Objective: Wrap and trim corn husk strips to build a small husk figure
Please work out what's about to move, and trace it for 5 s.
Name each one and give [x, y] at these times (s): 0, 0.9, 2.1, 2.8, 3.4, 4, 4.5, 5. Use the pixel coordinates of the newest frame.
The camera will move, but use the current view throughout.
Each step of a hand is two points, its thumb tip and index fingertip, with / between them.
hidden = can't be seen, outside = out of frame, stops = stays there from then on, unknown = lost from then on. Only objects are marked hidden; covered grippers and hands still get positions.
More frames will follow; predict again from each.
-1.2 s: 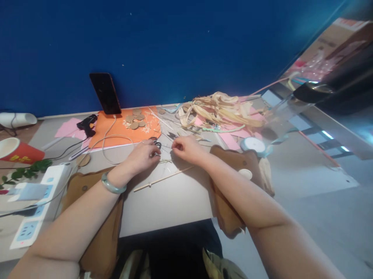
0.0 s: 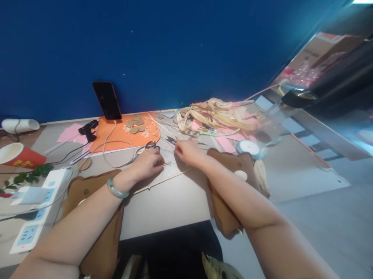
black hot glue gun: [89, 129] [89, 129] [89, 129] [89, 129] [89, 129] [89, 129] [90, 126] [39, 83]
left hand: [164, 166]/[162, 166] [162, 164]/[159, 167] [141, 154]/[140, 157] [141, 148]/[141, 150] [141, 146]/[141, 149] [129, 131]/[129, 133] [96, 128]/[88, 129] [63, 102]/[53, 90]
right hand: [177, 150]/[177, 153] [175, 151]/[174, 153] [168, 161]/[167, 161] [168, 147]/[172, 129] [168, 150]/[166, 143] [168, 148]/[167, 145] [168, 149]/[166, 147] [166, 151]/[164, 148]

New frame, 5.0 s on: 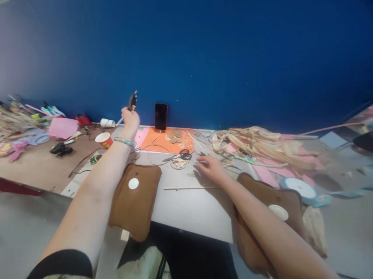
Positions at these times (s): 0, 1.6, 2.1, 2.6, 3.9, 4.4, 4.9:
black hot glue gun: [132, 102] [272, 104] outside [272, 170] [240, 174] [218, 146] [229, 142]
left hand: [141, 114]/[137, 107] [90, 119]/[88, 119] unknown
right hand: [198, 163]/[196, 161] [255, 96]/[244, 107] [365, 124]/[342, 140] [258, 182]/[266, 183] [242, 190]/[242, 188] [209, 153]/[213, 152] [220, 150]/[223, 147]

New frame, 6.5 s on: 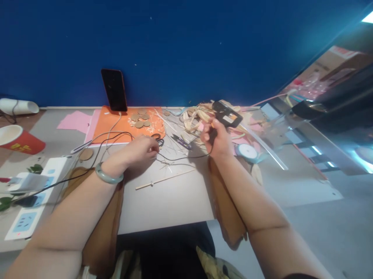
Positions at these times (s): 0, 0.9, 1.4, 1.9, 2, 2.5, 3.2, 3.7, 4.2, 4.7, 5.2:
black hot glue gun: [226, 116] [216, 114] [212, 113] [206, 118] [199, 122] [190, 132] [187, 136] stops
left hand: [155, 151]/[155, 155] [129, 116]/[134, 114] [152, 128]/[155, 128] [183, 237]/[171, 232] [184, 243]/[173, 227] [153, 150]/[152, 152] [141, 146]/[144, 144] [146, 148]/[147, 150] [170, 149]/[164, 150] [172, 147]/[167, 150] [168, 147]/[164, 149]

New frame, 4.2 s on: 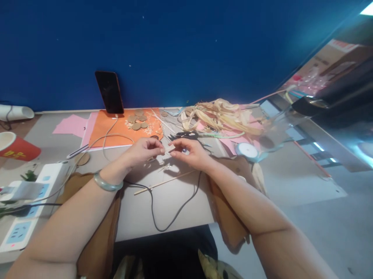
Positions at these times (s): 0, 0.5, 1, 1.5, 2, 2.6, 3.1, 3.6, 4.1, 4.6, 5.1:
small dark thread snips: [174, 140] [174, 140] [174, 140] [174, 140] [171, 141] [159, 138] [155, 140] [156, 136] [169, 150] [167, 164] [166, 165]
small corn husk piece: [164, 149] [169, 149] [166, 151] [148, 139] [146, 138] hidden hidden [139, 130] [150, 140] [153, 146] [155, 146]
left hand: [168, 151]/[162, 152] [171, 149]/[165, 152] [166, 149]/[162, 151] [147, 142]/[148, 143] [144, 143]/[145, 144] [139, 141]/[139, 142] [139, 140]/[141, 140] [137, 133]/[140, 132] [148, 143]/[149, 144] [149, 150]/[152, 151] [151, 151]/[154, 151]
right hand: [170, 154]/[170, 146] [173, 148]/[174, 151] [171, 151]/[173, 157] [193, 141]/[193, 142] [177, 145]/[178, 141] [164, 140]/[161, 139] [161, 144]/[161, 143] [158, 142]/[161, 140] [174, 152]/[169, 155] [170, 166]/[163, 161] [171, 164]/[167, 164]

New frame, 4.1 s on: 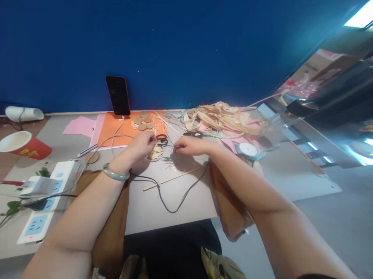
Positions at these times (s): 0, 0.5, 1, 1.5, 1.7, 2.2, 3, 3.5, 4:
small dark thread snips: [177, 147] [174, 161] [174, 162] [174, 151] [178, 155] [184, 139] [180, 141] [183, 139] [188, 138]
small corn husk piece: [157, 139] [159, 146] [161, 146] [161, 145] [163, 144] [168, 141] [172, 144] [171, 144] [171, 141]
left hand: [154, 142]/[155, 143] [155, 149]/[158, 151] [157, 150]/[159, 150] [158, 147]/[158, 147] [163, 145]/[160, 145] [172, 144]/[164, 143] [175, 138]/[170, 143] [175, 142]/[169, 144] [172, 139]/[168, 141]
right hand: [179, 151]/[174, 154] [175, 164]/[168, 159] [176, 162]/[172, 163] [178, 151]/[176, 149] [178, 157]/[174, 156] [178, 142]/[180, 147] [178, 138]/[179, 150] [172, 146]/[178, 148] [174, 145]/[177, 147]

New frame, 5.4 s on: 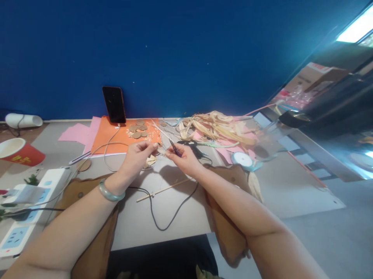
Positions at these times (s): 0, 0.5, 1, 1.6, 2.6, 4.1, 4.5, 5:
small dark thread snips: [174, 147] [173, 146] [171, 154] [165, 152] [163, 151] [167, 151] [165, 151] [163, 150]
left hand: [157, 143]/[156, 150] [162, 147]/[160, 151] [159, 145]/[155, 149] [162, 147]/[161, 151] [164, 150]/[162, 153] [160, 147]/[156, 149] stops
right hand: [165, 152]/[169, 155] [164, 151]/[169, 155] [163, 157]/[166, 160] [167, 148]/[168, 157] [165, 149]/[171, 161] [169, 146]/[170, 158] [167, 148]/[169, 160] [166, 149]/[169, 160]

